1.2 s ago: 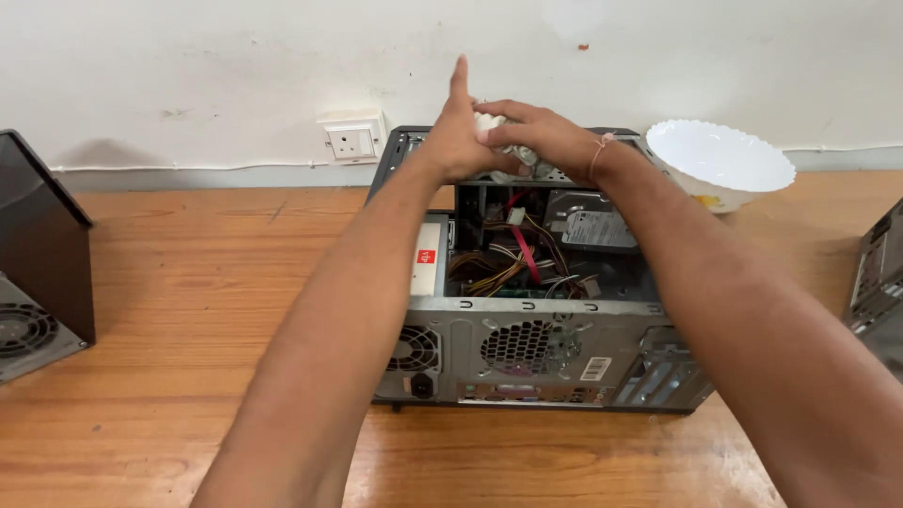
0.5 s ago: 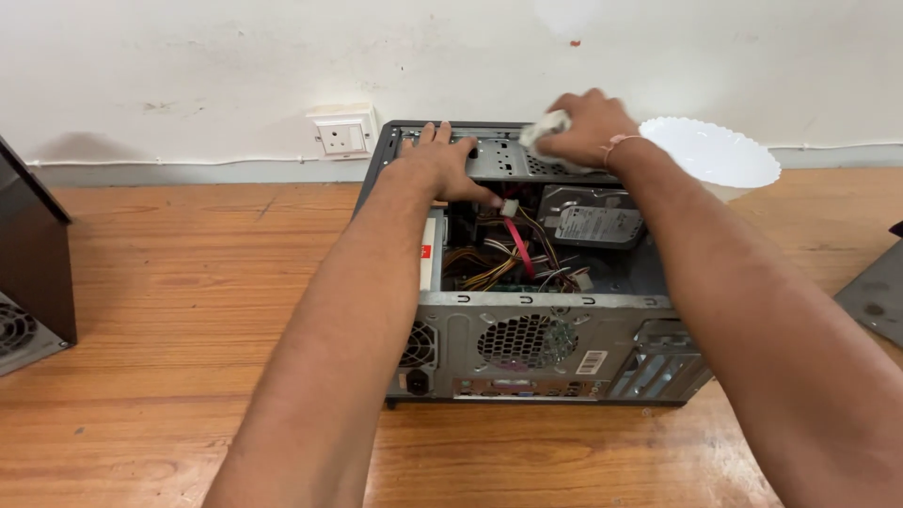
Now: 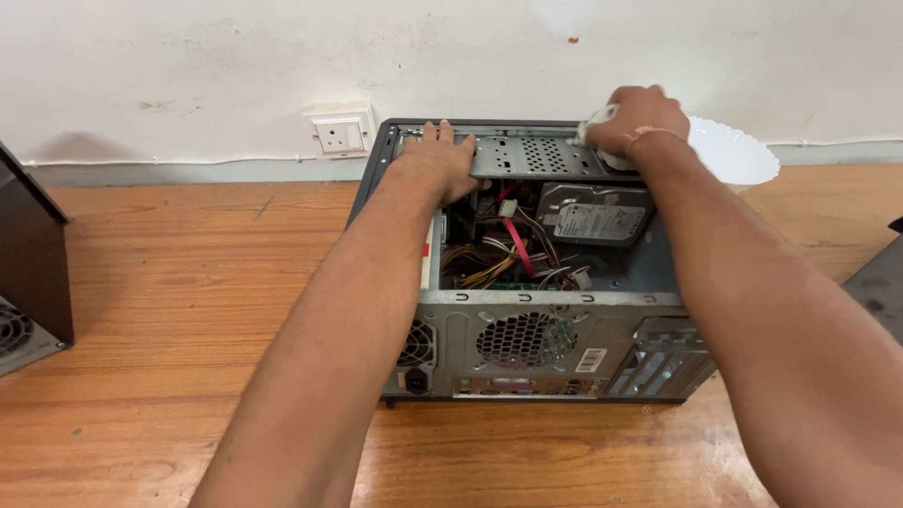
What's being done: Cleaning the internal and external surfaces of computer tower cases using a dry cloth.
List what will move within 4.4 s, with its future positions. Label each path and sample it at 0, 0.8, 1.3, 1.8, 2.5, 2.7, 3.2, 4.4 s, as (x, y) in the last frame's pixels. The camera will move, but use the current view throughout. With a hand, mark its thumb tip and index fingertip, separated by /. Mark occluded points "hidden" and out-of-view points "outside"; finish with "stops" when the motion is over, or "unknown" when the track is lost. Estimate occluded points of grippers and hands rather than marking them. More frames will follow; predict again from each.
crumpled off-white cloth: (600, 131) (539, 145) (562, 158) (596, 163) (535, 147) (510, 136) (454, 130) (529, 137)
left hand: (486, 187)/(471, 135) (491, 194)/(472, 147) (491, 194)/(472, 148) (478, 198)/(469, 148) (513, 211)/(485, 107) (537, 187)/(503, 59) (451, 154)/(443, 121) (493, 200)/(484, 143)
right hand: (584, 150)/(603, 120) (532, 155)/(529, 129) (566, 170)/(563, 169) (583, 188)/(572, 166) (545, 171)/(534, 145) (497, 153)/(492, 104) (551, 124)/(548, 113) (539, 171)/(529, 153)

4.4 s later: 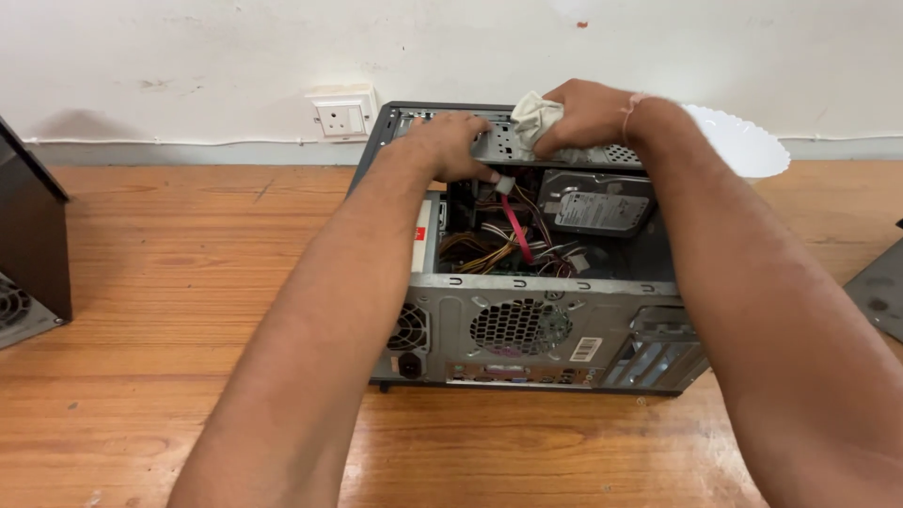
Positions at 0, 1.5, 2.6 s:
crumpled off-white cloth: (535, 120) (569, 97) (500, 119)
left hand: (495, 186)/(488, 126) (498, 192)/(476, 112) (501, 129)/(487, 97)
right hand: (544, 156)/(534, 137) (550, 118)/(588, 80) (532, 97)/(537, 69)

